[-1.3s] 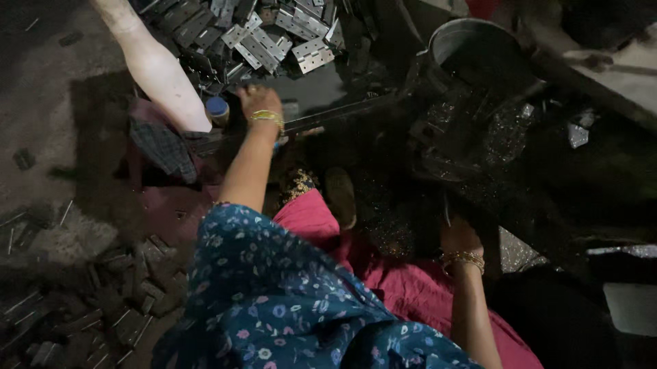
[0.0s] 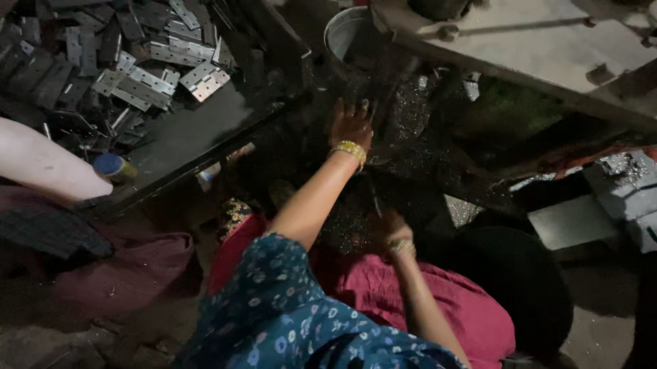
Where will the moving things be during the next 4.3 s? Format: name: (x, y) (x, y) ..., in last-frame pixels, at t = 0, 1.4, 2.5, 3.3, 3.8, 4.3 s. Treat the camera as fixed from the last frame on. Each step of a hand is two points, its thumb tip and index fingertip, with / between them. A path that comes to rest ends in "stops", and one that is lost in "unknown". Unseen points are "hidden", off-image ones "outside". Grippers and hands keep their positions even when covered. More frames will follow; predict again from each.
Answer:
steel hinge: (356, 107) (361, 88) (356, 106) (352, 101) (353, 100) (357, 93)
left hand: (369, 125)/(376, 96) (376, 107)/(373, 100) (374, 127)/(369, 109) (371, 122)/(371, 108) (365, 116)/(373, 88) (370, 106)/(368, 104)
right hand: (374, 216)/(376, 208) (370, 220)/(378, 222) (377, 204)/(385, 206) (365, 217)/(377, 213) (367, 220)/(377, 206) (368, 221)/(380, 219)

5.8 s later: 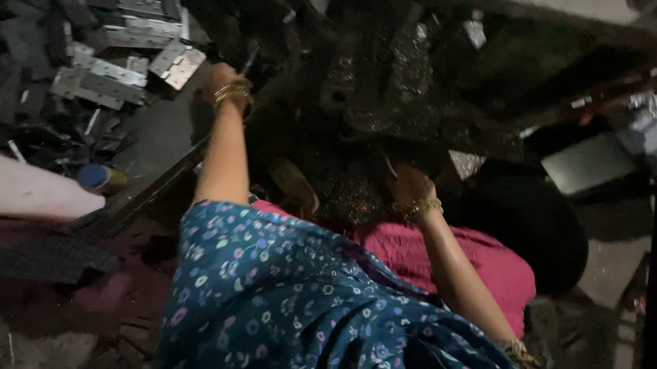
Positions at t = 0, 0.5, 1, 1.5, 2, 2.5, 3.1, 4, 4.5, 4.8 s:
metal machine lever handle: (389, 165) (406, 190) (394, 178) (384, 168) (377, 174) (381, 168) (382, 162) (377, 170) (383, 153) (382, 153)
steel hinge: (244, 59) (330, 117) (376, 145) (353, 93) (349, 75) (357, 71) (352, 62) (353, 49) (351, 93) (365, 64)
left hand: (241, 76)/(226, 71) (310, 111)/(320, 96) (371, 131)/(370, 126) (377, 110)/(362, 84) (372, 96)/(367, 68) (373, 82)/(371, 58) (366, 74)/(371, 50) (372, 64)/(373, 44) (363, 107)/(357, 86) (381, 74)/(375, 71)
right hand: (388, 178)/(400, 177) (346, 150)/(367, 124) (387, 144)/(384, 141) (373, 176)/(383, 173) (364, 188)/(376, 185) (376, 182)/(386, 185) (379, 175)/(386, 171) (374, 187)/(383, 180) (382, 158)/(391, 163) (386, 164)/(392, 168)

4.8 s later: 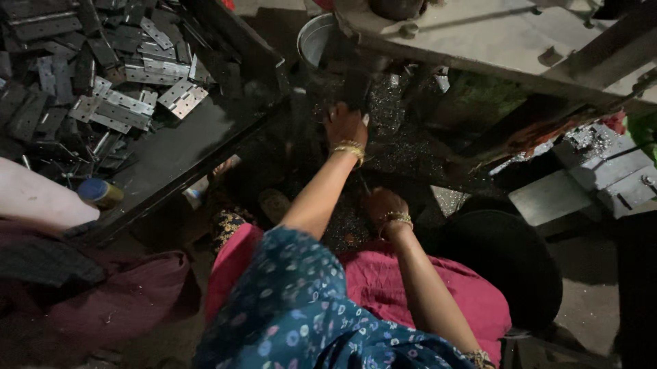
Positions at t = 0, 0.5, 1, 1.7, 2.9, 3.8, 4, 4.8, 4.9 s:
metal machine lever handle: (364, 184) (364, 195) (366, 193) (361, 199) (375, 194) (368, 191) (369, 186) (362, 199) (366, 192)
steel hinge: (349, 107) (338, 109) (336, 103) (331, 106) hidden hidden hidden hidden hidden
shiny steel hinge: (183, 98) (183, 98) (183, 98) (183, 98) (194, 106) (336, 120) (338, 108) (333, 103) (334, 98)
left hand: (363, 115)/(358, 113) (356, 126)/(350, 103) (353, 117)/(353, 102) (347, 124)/(348, 101) (201, 112)/(187, 104) (355, 150)/(344, 117) (357, 119)/(355, 97) (353, 122)/(351, 116) (348, 123)/(344, 124)
right hand: (369, 196)/(376, 200) (364, 214)/(373, 203) (365, 216)/(371, 216) (359, 218)/(363, 204) (374, 206)/(386, 208) (374, 200)/(380, 198) (377, 199)/(382, 201) (359, 216)/(367, 214) (360, 213)/(367, 213)

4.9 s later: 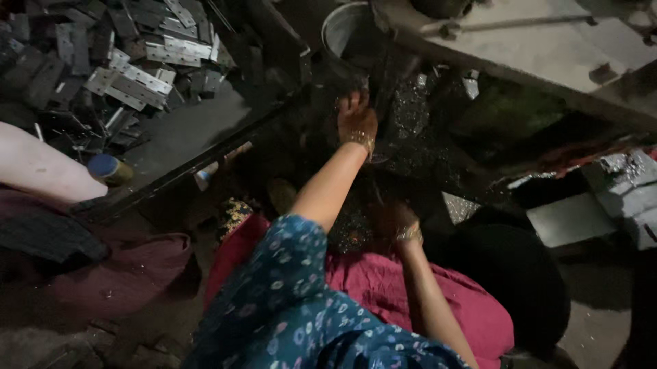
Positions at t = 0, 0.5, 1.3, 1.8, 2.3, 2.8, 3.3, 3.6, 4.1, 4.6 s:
shiny steel hinge: (355, 92) (355, 89) (356, 111) (350, 110) (354, 106) (356, 106) (357, 102) (355, 101) (358, 95) (358, 92)
left hand: (367, 119)/(362, 120) (377, 99)/(371, 88) (370, 123)/(364, 109) (362, 134)/(359, 108) (368, 133)/(365, 128) (373, 129)/(366, 116) (369, 117)/(375, 96) (367, 110)/(377, 93) (372, 108)/(380, 88) (378, 104)/(381, 85)
right hand: (369, 213)/(375, 213) (373, 211)/(385, 210) (376, 197)/(386, 203) (384, 199)/(386, 205) (372, 216)/(374, 219) (389, 198)/(391, 203) (371, 205)/(380, 210) (370, 214)/(377, 215) (368, 215)/(377, 215) (370, 219)/(382, 219)

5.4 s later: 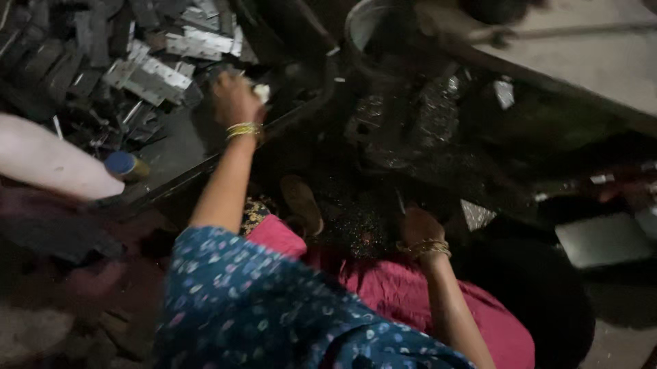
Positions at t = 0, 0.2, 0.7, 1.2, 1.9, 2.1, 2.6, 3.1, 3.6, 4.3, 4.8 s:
metal machine lever handle: (400, 201) (396, 199) (397, 194) (400, 199) (389, 207) (397, 202) (394, 199) (384, 195) (389, 201) (392, 199) (394, 207)
steel hinge: (238, 78) (298, 90) (379, 110) (382, 101) (383, 92) (384, 94) (385, 90) (390, 86) (377, 117) (379, 114) (382, 103)
left hand: (250, 79)/(239, 71) (302, 105)/(300, 92) (397, 133)/(395, 105) (397, 119)/(402, 95) (395, 112)/(402, 89) (398, 111)/(404, 92) (403, 113)/(402, 93) (397, 106)/(397, 93) (388, 146)/(384, 122) (393, 133)/(392, 118) (394, 122)/(394, 111)
right hand: (400, 217)/(411, 216) (394, 212)/(403, 213) (403, 209)/(409, 209) (395, 214)/(404, 214) (379, 222)/(388, 216) (390, 222)/(399, 221) (395, 221)/(401, 217) (377, 214)/(388, 217) (391, 215)/(395, 215) (385, 216)/(389, 220) (386, 222)/(393, 218)

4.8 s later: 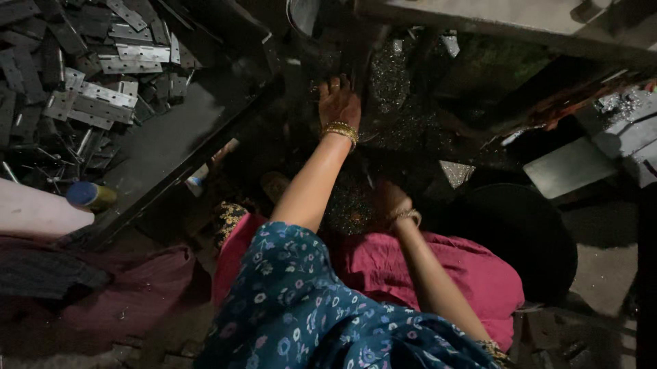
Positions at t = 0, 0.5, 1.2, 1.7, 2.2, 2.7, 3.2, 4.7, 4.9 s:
metal machine lever handle: (372, 180) (367, 180) (369, 179) (368, 180) (382, 150) (380, 150) (377, 163) (370, 183) (368, 179)
steel hinge: (338, 81) (340, 72) (339, 68) (334, 66) hidden hidden hidden hidden hidden
steel hinge: hidden hidden hidden hidden (182, 52) (208, 86) (326, 88) (335, 90) (335, 91)
left hand: (353, 98)/(351, 87) (351, 87)/(351, 73) (354, 82)/(350, 69) (358, 76)/(355, 72) (205, 54)/(189, 35) (211, 97)/(207, 83) (330, 91)/(330, 72) (354, 109)/(352, 87) (351, 111)/(347, 98)
right hand: (368, 197)/(374, 192) (363, 194)/(372, 190) (360, 199)/(378, 189) (367, 198)/(377, 193) (391, 141)/(403, 139) (389, 146)/(398, 145) (389, 173)/(391, 170) (372, 192)/(376, 183) (368, 197)/(374, 187)

